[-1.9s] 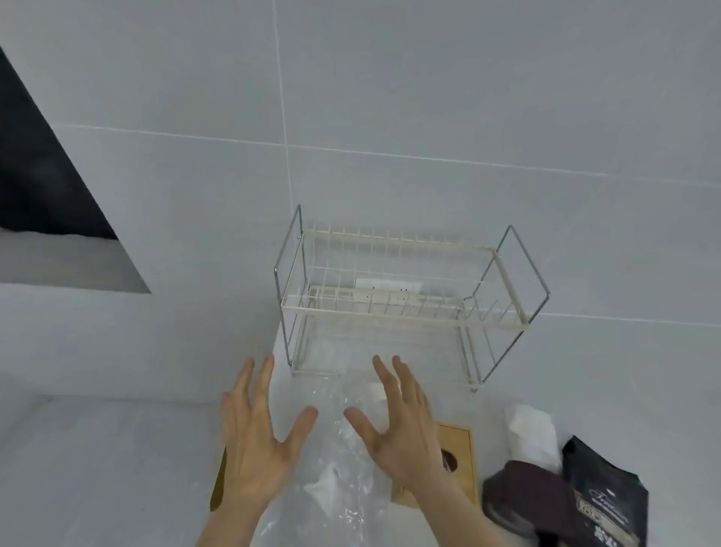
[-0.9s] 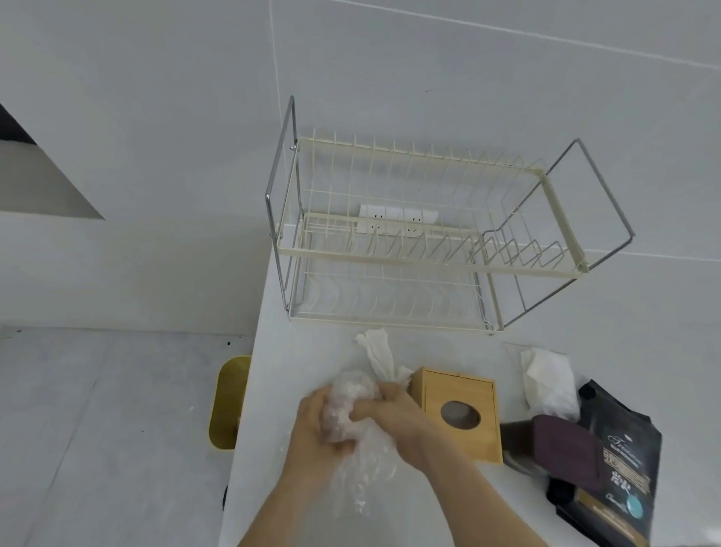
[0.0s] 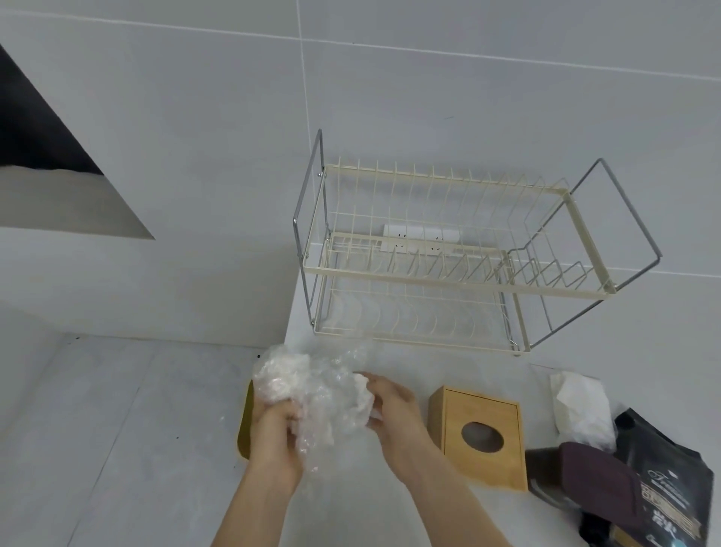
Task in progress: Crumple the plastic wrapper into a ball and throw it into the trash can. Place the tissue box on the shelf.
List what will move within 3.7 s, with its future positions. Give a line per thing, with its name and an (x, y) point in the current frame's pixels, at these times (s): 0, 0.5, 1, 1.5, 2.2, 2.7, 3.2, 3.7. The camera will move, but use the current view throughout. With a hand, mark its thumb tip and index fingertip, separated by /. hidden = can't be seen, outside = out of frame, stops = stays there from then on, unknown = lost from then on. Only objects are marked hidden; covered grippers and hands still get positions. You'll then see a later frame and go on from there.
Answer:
clear plastic wrapper with paper scraps: (315, 395) (340, 362) (221, 370) (233, 402) (275, 412) (279, 429) stops
wooden tissue box: (479, 438) (479, 438) (479, 438) (479, 438) (479, 438) (479, 438) (479, 438) (461, 430)
left hand: (304, 426)/(302, 384) (369, 401)/(312, 325) (225, 356)/(213, 357) (185, 364)/(222, 380) (244, 429)/(247, 412) (209, 390)/(215, 376) (255, 327)/(253, 302) (463, 425)/(439, 390)
right hand: (365, 389)/(350, 383) (358, 356)/(342, 351) (210, 353)/(193, 380) (196, 385)/(219, 381) (264, 391)/(290, 395) (235, 392)/(252, 367) (273, 354)/(287, 321) (509, 439)/(528, 417)

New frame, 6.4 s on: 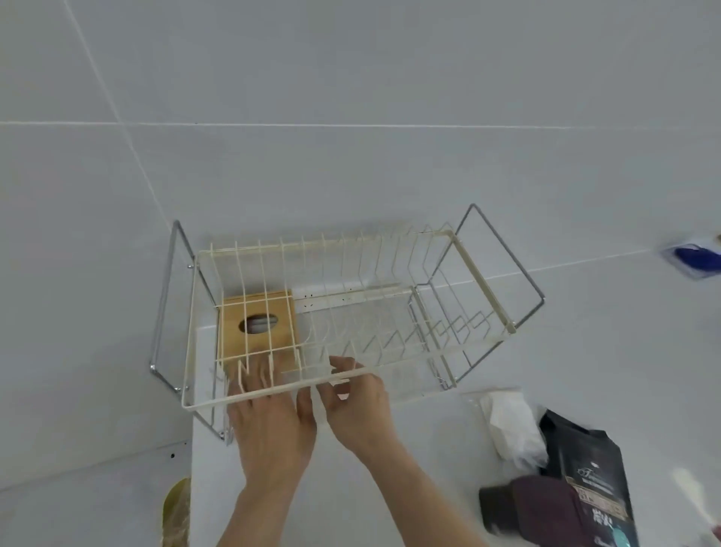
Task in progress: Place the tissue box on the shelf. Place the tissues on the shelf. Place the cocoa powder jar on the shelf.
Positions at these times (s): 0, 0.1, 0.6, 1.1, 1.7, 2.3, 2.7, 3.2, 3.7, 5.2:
pack of white tissues: (514, 427) (514, 427) (514, 427) (504, 426) (497, 415) (389, 404) (383, 365) (376, 324) (369, 320) (367, 324)

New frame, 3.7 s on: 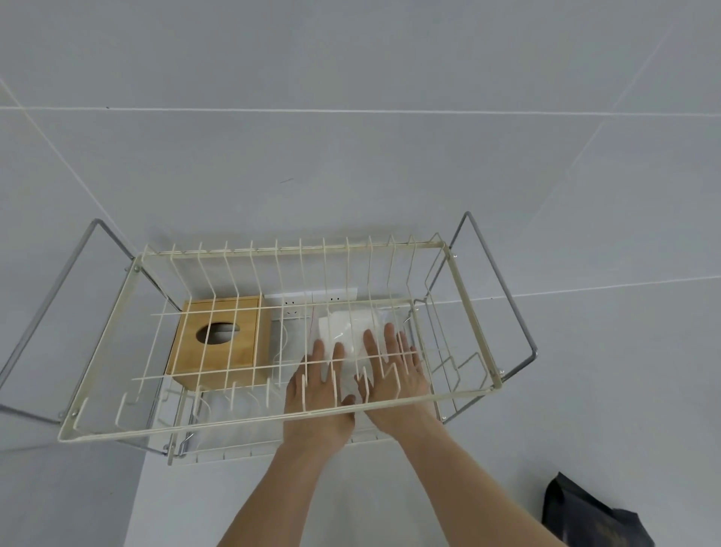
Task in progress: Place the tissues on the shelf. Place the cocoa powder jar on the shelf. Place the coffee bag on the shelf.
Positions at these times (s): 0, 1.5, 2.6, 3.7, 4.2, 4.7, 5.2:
dark brown cocoa powder jar: hidden outside (259, 313) (205, 271) (186, 272) (169, 288) (169, 288)
left hand: (353, 401)/(337, 350) outside (52, 302)/(136, 360) (190, 316)/(181, 241) (182, 337)/(168, 260) (269, 331)/(265, 285) (557, 464)/(571, 463)
right hand: (363, 371)/(373, 329) outside (284, 260)/(307, 317) (206, 274)/(204, 287) (181, 290)/(151, 307) (318, 293)/(310, 296) (661, 464)/(648, 473)

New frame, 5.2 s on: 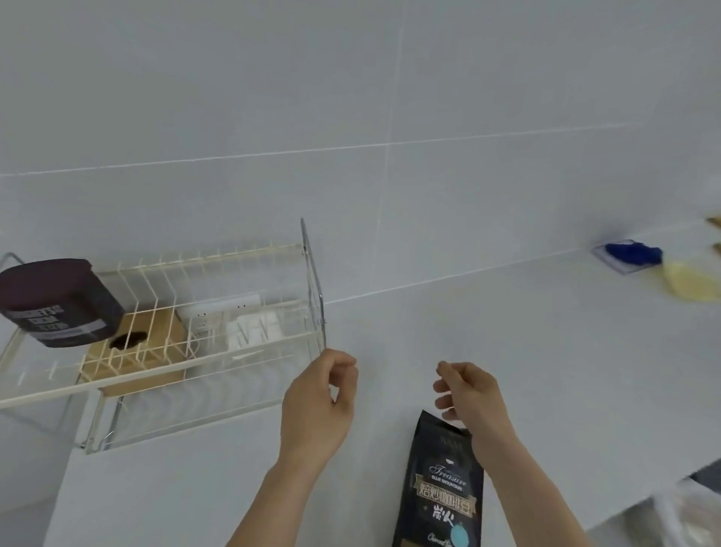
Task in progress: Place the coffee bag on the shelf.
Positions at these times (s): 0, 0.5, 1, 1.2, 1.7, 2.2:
black coffee bag: (443, 491) (450, 502) (458, 437) (472, 323) (208, 151) (148, 239)
left hand: (350, 370)/(357, 367) (442, 488)/(415, 465) (440, 426)/(425, 399) (448, 325)/(432, 294) (228, 176)/(197, 143) (163, 264)/(131, 240)
right hand: (441, 368)/(438, 377) (459, 475)/(473, 487) (453, 424)/(464, 414) (466, 315)/(480, 303) (247, 154)/(264, 134) (198, 241)/(207, 226)

